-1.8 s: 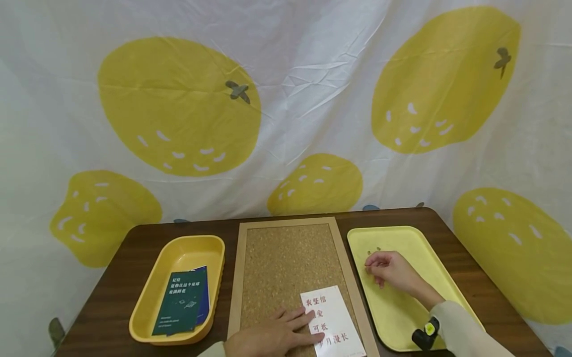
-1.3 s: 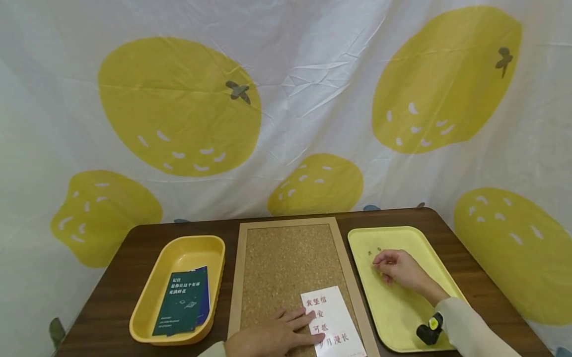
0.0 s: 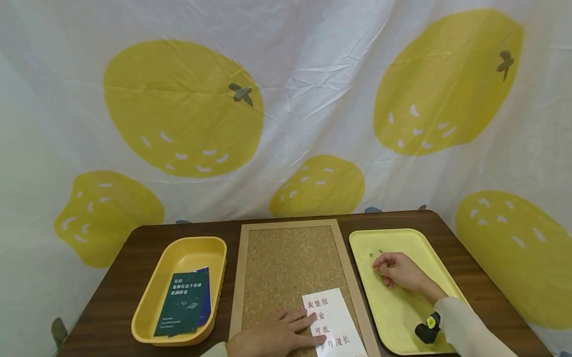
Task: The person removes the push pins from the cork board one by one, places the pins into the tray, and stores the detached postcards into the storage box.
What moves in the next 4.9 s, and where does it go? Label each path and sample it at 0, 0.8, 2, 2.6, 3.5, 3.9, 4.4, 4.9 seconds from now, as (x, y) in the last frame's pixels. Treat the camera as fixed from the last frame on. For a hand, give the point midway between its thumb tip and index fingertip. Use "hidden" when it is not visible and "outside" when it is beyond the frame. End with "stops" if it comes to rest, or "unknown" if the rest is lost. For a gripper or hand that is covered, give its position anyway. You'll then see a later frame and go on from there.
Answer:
right hand: (373, 263) (373, 257) (334, 281) (333, 282) (333, 286) (331, 286) stops

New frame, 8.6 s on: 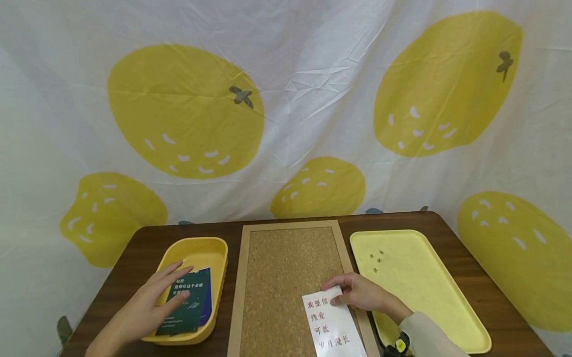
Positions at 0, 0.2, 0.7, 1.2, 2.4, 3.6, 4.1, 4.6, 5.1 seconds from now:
white postcard with red Chinese characters: (333, 325) (333, 325) (333, 325) (332, 326) (334, 324) (325, 314) (312, 301) (297, 292) (280, 286)
left hand: (201, 274) (193, 272) (181, 272) (177, 272) (176, 280) stops
right hand: (327, 289) (327, 289) (327, 290) (327, 290) (328, 289) (321, 276) (310, 264) (297, 258) (283, 252)

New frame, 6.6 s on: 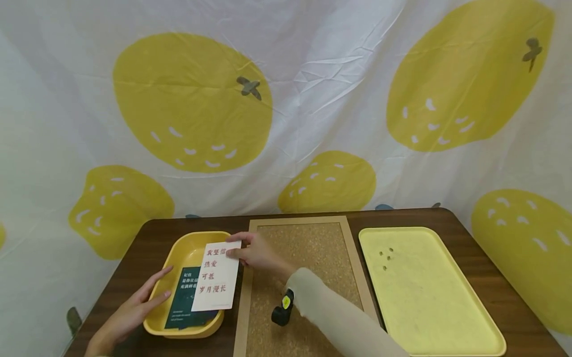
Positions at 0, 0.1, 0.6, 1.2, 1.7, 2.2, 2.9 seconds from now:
white postcard with red Chinese characters: (216, 276) (214, 276) (205, 278) (204, 283) (201, 288) (201, 286) hidden
right hand: (233, 244) (231, 244) (224, 245) (219, 251) stops

